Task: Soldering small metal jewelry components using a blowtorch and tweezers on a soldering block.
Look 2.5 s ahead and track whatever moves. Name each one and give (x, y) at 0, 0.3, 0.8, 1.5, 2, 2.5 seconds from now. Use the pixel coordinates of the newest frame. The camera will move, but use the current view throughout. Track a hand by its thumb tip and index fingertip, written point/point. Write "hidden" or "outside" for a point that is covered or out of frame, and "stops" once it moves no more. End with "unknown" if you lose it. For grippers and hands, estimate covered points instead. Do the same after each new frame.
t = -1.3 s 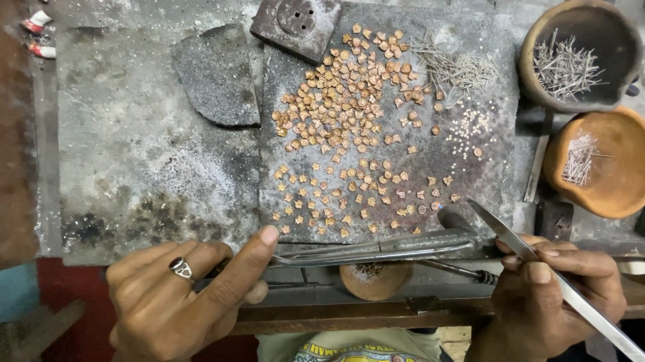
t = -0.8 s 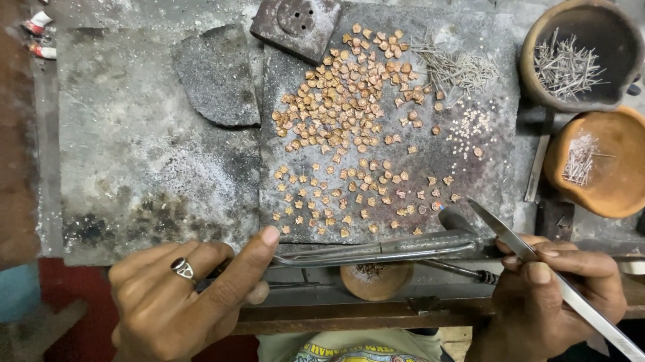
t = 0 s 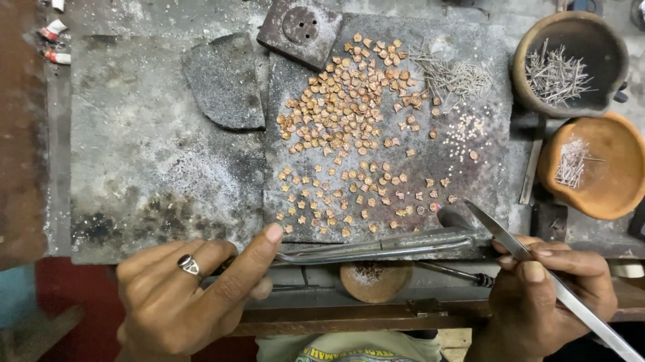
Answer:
metal blowtorch: (355, 250) (335, 239) (308, 222) (309, 231) (313, 225) (316, 225)
long steel tweezers: (549, 279) (550, 283) (556, 319) (594, 196) (598, 184) (585, 151)
left hand: (263, 275)/(274, 234) (228, 272)/(222, 228) (193, 284)/(176, 230) (197, 279)/(184, 227) (203, 265)/(192, 221) (205, 266)/(194, 223)
right hand: (530, 258)/(538, 262) (530, 260)/(538, 263) (544, 313)/(548, 308) (577, 194)/(598, 178) (569, 178)/(591, 166) (547, 132)/(567, 133)

